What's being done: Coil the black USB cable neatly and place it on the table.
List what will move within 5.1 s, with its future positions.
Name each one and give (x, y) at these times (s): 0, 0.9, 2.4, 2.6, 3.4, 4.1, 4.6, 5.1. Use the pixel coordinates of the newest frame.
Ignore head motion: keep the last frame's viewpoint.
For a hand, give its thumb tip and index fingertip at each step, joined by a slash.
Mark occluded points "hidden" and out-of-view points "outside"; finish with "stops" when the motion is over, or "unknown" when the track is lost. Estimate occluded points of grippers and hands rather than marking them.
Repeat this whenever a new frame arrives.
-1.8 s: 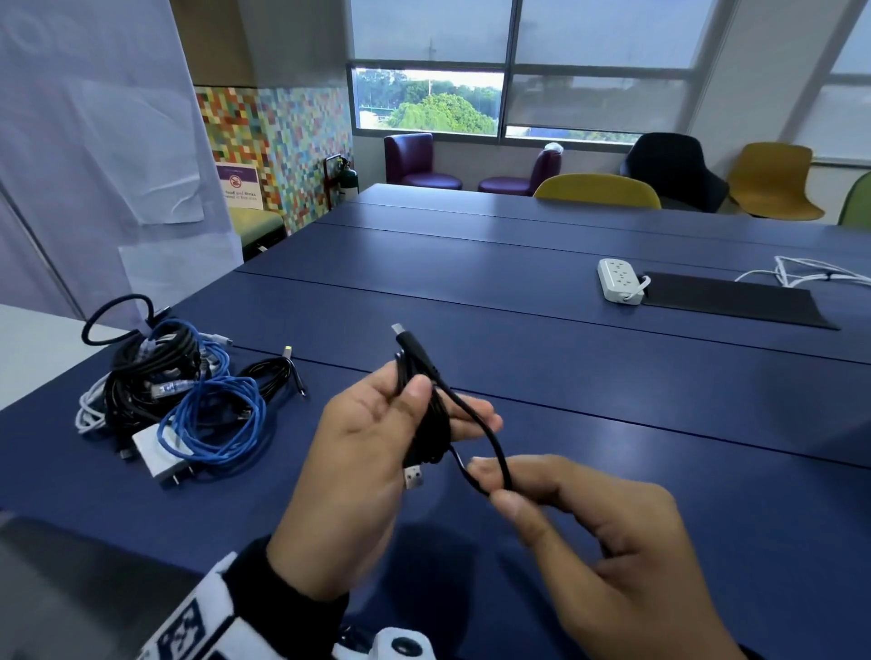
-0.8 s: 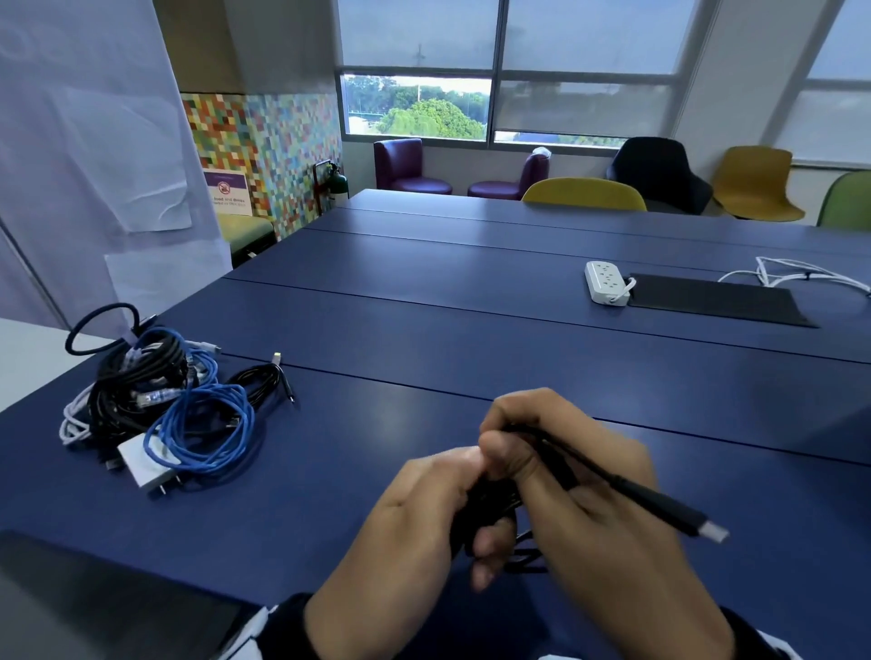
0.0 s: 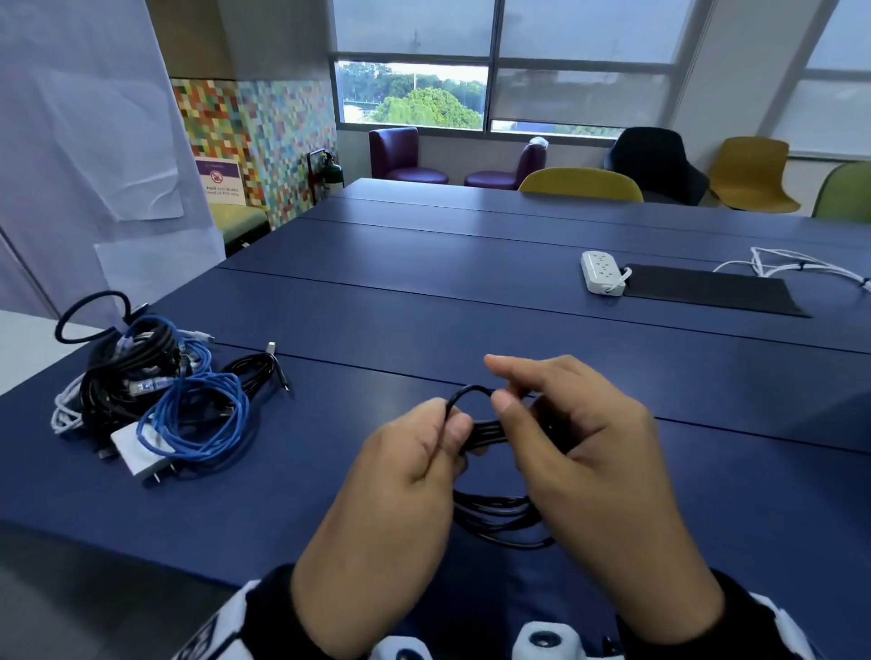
black USB cable: (501, 479) (470, 473) (480, 436) (481, 435) (465, 434) (451, 427) (379, 417) (271, 427)
left hand: (471, 414)/(472, 459) (434, 395)/(469, 416) (457, 452)/(466, 425) (466, 452)/(459, 425) (444, 442)/(442, 423) (407, 421)/(428, 420) (324, 395)/(322, 372) (211, 420)/(170, 393)
right hand: (493, 395)/(476, 369) (474, 443)/(457, 393) (542, 369)/(552, 391) (537, 389)/(521, 376) (490, 418)/(487, 409) (482, 406)/(467, 365) (399, 444)/(406, 394) (295, 429)/(302, 403)

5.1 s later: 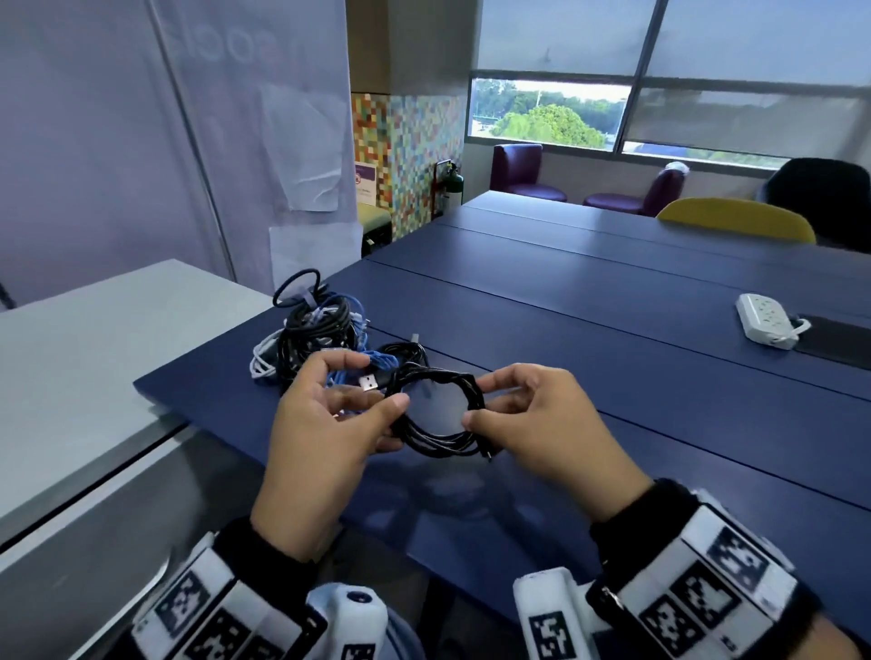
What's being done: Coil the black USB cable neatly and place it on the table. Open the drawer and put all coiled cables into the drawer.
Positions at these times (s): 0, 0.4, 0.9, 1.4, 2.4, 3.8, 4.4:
black USB cable: (435, 412) (346, 408) (334, 430) (325, 439) (307, 445) stops
white drawer with metal handle: (116, 551) (116, 551) (116, 551) (116, 551) (116, 551) outside outside
left hand: (403, 394)/(374, 364) (323, 403)/(295, 389) (319, 436)/(290, 424) (314, 431)/(282, 419) outside outside outside
right hand: (465, 419)/(473, 396) (378, 402)/(385, 383) (362, 421)/(362, 405) (334, 410)/(349, 393) (95, 573)/(105, 563) outside outside

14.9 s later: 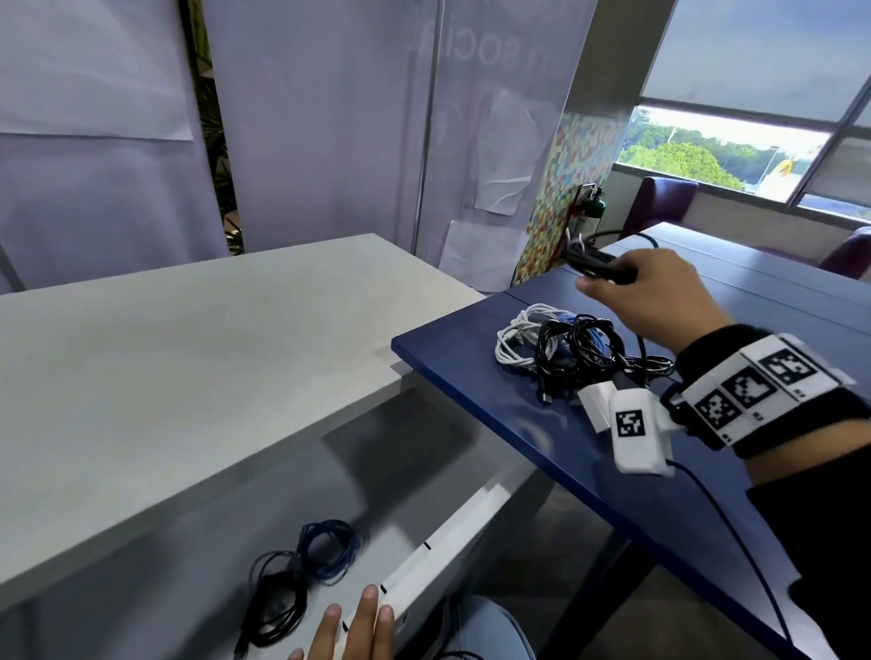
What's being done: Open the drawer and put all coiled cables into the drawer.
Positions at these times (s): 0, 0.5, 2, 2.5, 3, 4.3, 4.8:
thick black cable with lilac tie: hidden (602, 176) hidden hidden hidden (353, 586) (353, 586)
white charger with coiled black cable: (597, 384) (597, 384) hidden hidden hidden hidden (596, 359)

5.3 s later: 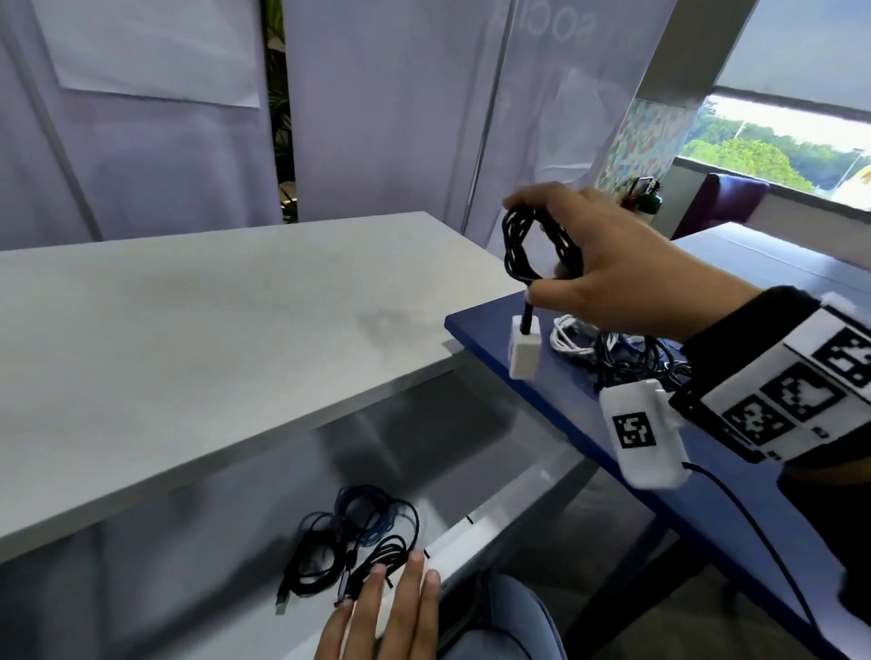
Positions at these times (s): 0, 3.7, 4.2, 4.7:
white charger with coiled black cable: (531, 299) (300, 568) stops
coiled black cable: (622, 358) hidden (421, 435) hidden

